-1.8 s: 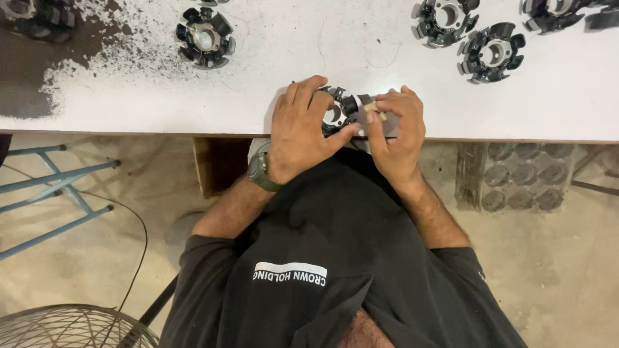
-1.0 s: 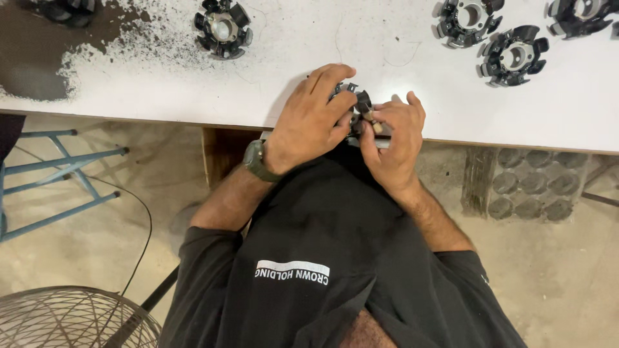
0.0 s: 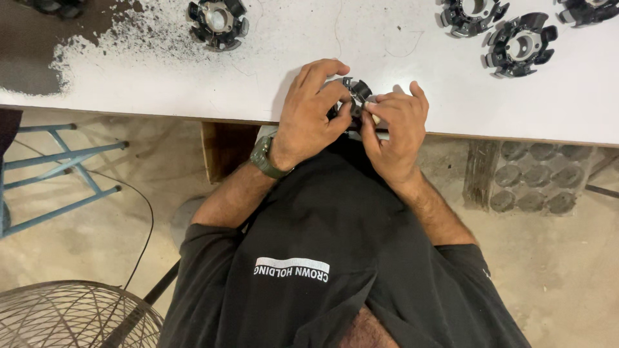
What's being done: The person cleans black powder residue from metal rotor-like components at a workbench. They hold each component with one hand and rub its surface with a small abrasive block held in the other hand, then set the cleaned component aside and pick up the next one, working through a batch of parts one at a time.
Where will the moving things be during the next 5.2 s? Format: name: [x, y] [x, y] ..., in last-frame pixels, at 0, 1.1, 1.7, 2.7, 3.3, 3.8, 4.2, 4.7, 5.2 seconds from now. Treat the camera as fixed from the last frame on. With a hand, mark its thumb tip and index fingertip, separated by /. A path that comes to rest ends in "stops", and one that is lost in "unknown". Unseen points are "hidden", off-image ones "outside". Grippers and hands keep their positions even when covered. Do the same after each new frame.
small scraper with cream handle: [372, 115] [367, 115] [377, 114] [413, 107] [384, 112] [371, 115] [443, 76] [406, 104] [376, 106]
black metal rotor: [347, 102] [349, 99] [347, 106] [366, 109] [358, 105] [354, 106] [412, 58] [432, 49] [432, 49]
black metal rotor: [217, 20] [217, 20] [217, 20] [217, 20] [217, 20] [217, 20] [217, 20] [315, 83] [339, 94]
left hand: [345, 107]/[343, 100] [343, 105]/[336, 106] [343, 107]/[336, 93] [375, 110]/[380, 101] [353, 98]/[355, 90] [338, 105]/[339, 96] [305, 74]/[285, 52] [337, 113]/[317, 66] [349, 105]/[346, 87]
right hand: [367, 111]/[371, 107] [362, 111]/[364, 106] [371, 112]/[378, 106] [402, 105]/[408, 100] [374, 108]/[379, 102] [363, 109]/[366, 103] [433, 69]/[442, 67] [402, 108]/[414, 103] [370, 109]/[380, 101]

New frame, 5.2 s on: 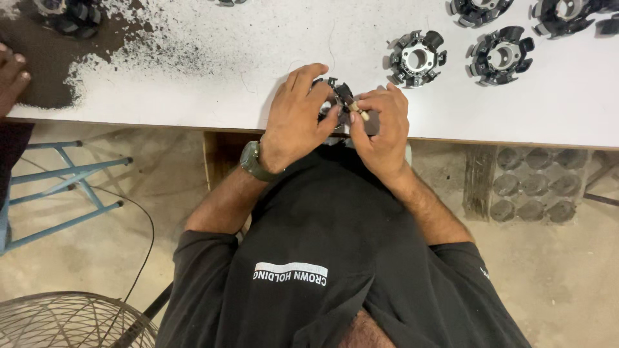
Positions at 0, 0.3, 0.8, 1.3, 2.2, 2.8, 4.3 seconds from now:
small scraper with cream handle: [360, 110] [349, 110] [346, 111] [346, 109] [341, 114] [352, 110] [343, 117]
left hand: [335, 110]/[331, 93] [325, 105]/[320, 99] [322, 101]/[318, 93] [326, 99]/[321, 95] [309, 98]/[299, 98] [321, 100]/[319, 92] [310, 105]/[311, 97]
right hand: [354, 113]/[362, 105] [345, 111]/[347, 103] [341, 111]/[342, 102] [341, 107]/[343, 100] [336, 111]/[337, 104] [345, 108]/[349, 102] [335, 114]/[337, 109]

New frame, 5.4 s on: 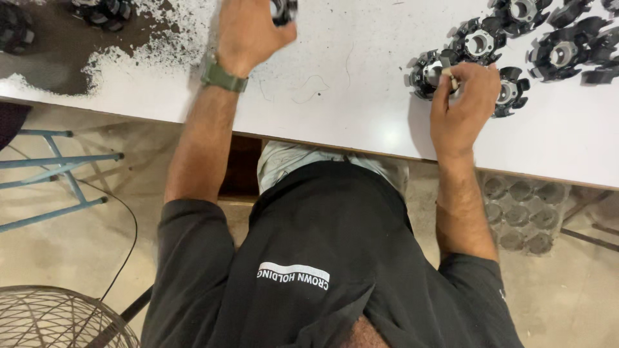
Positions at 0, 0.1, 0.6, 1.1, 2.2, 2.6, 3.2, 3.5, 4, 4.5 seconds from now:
small scraper with cream handle: [450, 77] [445, 92] [382, 127] [360, 136] [351, 131] [350, 134] [350, 132] [348, 133] [359, 124] [368, 118]
black metal rotor: [276, 6] [295, 47] [340, 121] [337, 123] [334, 119] [334, 120] [333, 119] [333, 118] [333, 121] [341, 124]
left hand: [295, 41]/outside [298, 69]/[307, 16] [337, 139]/[354, 114] [336, 126]/[333, 117] [331, 121]/[326, 119] [330, 121]/[325, 119] [329, 121]/[325, 119] [328, 120]/[324, 118] [332, 117]/[328, 103] [339, 122]/[342, 113]
right hand: [444, 79]/[451, 74] [440, 94]/[449, 88] [379, 131]/[387, 125] [355, 135]/[359, 128] [347, 132]/[350, 124] [346, 132]/[346, 127] [346, 130]/[347, 125] [344, 128]/[343, 124] [355, 123]/[357, 117] [361, 117]/[364, 109]

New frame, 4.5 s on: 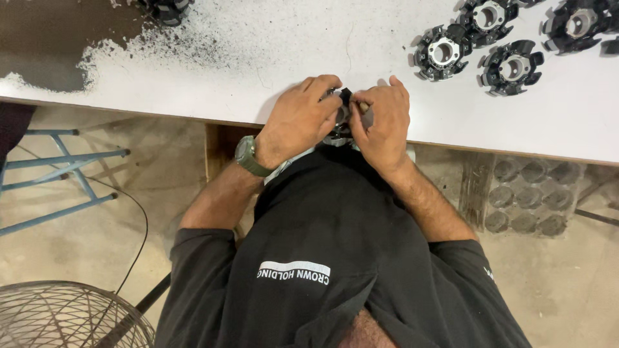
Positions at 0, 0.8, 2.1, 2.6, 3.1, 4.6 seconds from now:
small scraper with cream handle: [363, 106] [355, 123] [436, 73] [418, 74] [425, 78] [382, 104]
black metal rotor: [336, 114] [339, 115] [418, 74] [480, 22] stops
black metal rotor: hidden hidden hidden hidden outside [360, 90]
left hand: [332, 112]/[334, 103] [328, 107]/[327, 98] [252, 86]/[252, 83] unknown
right hand: [356, 106]/[358, 97] [348, 120]/[352, 114] [430, 71]/[433, 65] [420, 79]/[430, 72] [424, 87]/[439, 75] [375, 103]/[382, 93]

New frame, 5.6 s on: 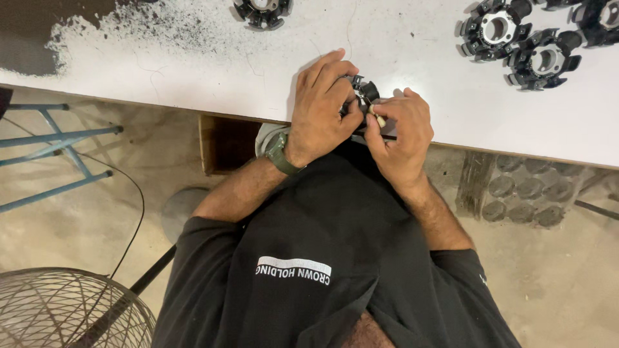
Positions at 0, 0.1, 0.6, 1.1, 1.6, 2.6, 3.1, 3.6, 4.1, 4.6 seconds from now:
small scraper with cream handle: [378, 118] [376, 117] [377, 113] [382, 108] [384, 108] [369, 125] [373, 118] [384, 120] [376, 117] [355, 115]
black metal rotor: [355, 101] [354, 100] [344, 101] [352, 105] [354, 108] [353, 115] [357, 113] [422, 62] stops
black metal rotor: [263, 5] [263, 5] [263, 5] [263, 5] [263, 5] [263, 5] [263, 5] [290, 45] [331, 99] [331, 100]
left hand: [352, 102]/[347, 103] [351, 101]/[346, 102] [338, 100]/[330, 88] [348, 102]/[349, 85] [346, 104]/[350, 96] [340, 110]/[341, 102] [332, 103]/[327, 89] [317, 73]/[281, 4] [337, 113]/[336, 96] [330, 102]/[329, 93]
right hand: [370, 113]/[378, 109] [368, 112]/[374, 107] [369, 110]/[377, 104] [374, 104]/[380, 99] [375, 106]/[381, 99] [361, 120]/[365, 116] [369, 112]/[372, 106] [383, 121]/[392, 116] [371, 121]/[381, 115] [349, 113]/[354, 105]

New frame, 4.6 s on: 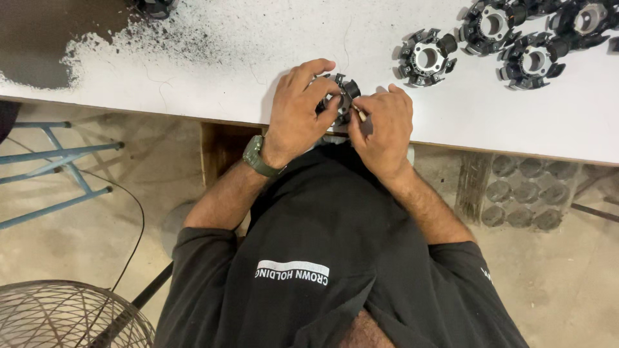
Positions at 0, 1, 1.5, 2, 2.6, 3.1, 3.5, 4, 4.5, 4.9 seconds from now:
small scraper with cream handle: [360, 112] [355, 110] [361, 112] [359, 110] [354, 122] [352, 114] [349, 119] [414, 95] [427, 56] [435, 83]
black metal rotor: [336, 100] [335, 96] [329, 103] [328, 107] [333, 111] [334, 108] [333, 110] [393, 93] [431, 9] [431, 9]
stack of black metal rotors: [155, 6] [155, 6] [155, 6] [155, 6] [155, 6] [155, 6] [155, 6] [155, 6] outside [193, 11]
left hand: [335, 101]/[334, 91] [331, 98]/[329, 92] [319, 101]/[312, 91] [324, 100]/[322, 90] [326, 101]/[329, 91] [318, 106]/[320, 99] [317, 109]/[318, 101] [292, 99]/[287, 90] outside [215, 39]/outside
right hand: [354, 111]/[359, 101] [350, 108]/[351, 100] [355, 108]/[360, 101] [353, 107]/[357, 101] [350, 116]/[353, 109] [346, 111]/[347, 105] [343, 111]/[341, 105] [407, 93]/[409, 86] [427, 63]/[438, 54] [433, 89]/[447, 79]

